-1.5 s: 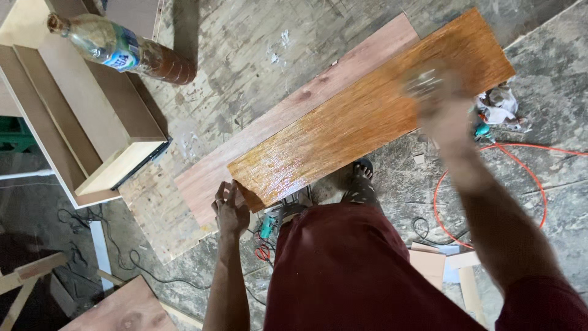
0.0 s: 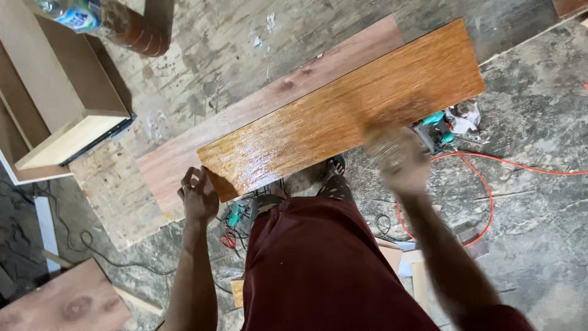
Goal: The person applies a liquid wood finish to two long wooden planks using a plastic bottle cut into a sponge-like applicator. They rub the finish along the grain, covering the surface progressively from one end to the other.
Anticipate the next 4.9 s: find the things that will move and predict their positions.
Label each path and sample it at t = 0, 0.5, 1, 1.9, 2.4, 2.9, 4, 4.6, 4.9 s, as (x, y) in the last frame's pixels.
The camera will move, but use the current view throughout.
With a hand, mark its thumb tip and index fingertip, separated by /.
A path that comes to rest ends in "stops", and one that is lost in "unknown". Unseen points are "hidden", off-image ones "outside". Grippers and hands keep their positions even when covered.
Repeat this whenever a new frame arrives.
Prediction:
small plastic bottle applicator with sponge tip: (390, 147) (421, 125) (344, 159) (310, 182) (303, 177) (241, 167) (259, 117) (258, 119) (182, 168)
long orange-brown varnished plank: (342, 110) (345, 109) (335, 115) (310, 130) (310, 125) (311, 126) (319, 121) (315, 124) (315, 124)
left hand: (213, 193)/(205, 169) (213, 194)/(206, 170) (204, 198)/(207, 177) (199, 195)/(207, 177) (200, 190)/(207, 173) (207, 196)/(208, 172) (208, 197)/(209, 172) (217, 219)/(223, 206) (227, 212)/(235, 202)
right hand: (410, 143)/(410, 127) (417, 127)/(442, 127) (340, 171)/(338, 145) (302, 186)/(306, 180) (313, 182)/(319, 176) (261, 174)/(243, 151) (272, 121)/(272, 112) (262, 123)/(266, 112) (199, 172)/(171, 151)

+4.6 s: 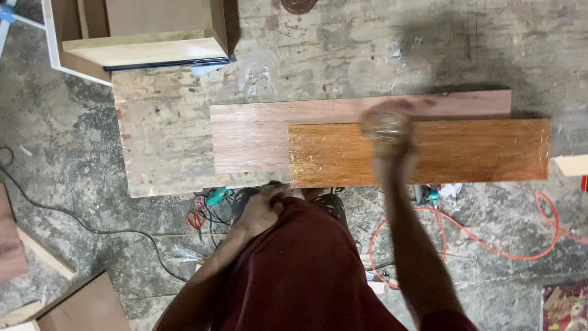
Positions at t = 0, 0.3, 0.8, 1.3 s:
small plastic bottle applicator with sponge tip: (387, 129) (296, 143) (317, 184) (396, 303)
long orange-brown varnished plank: (420, 152) (420, 152) (420, 152) (409, 146)
left hand: (279, 204)/(284, 193) (279, 199)/(288, 192) (289, 198)/(296, 190) (284, 171)/(287, 183)
right hand: (391, 133)/(398, 125) (306, 153)/(304, 122) (325, 195)/(338, 182) (412, 317)/(401, 291)

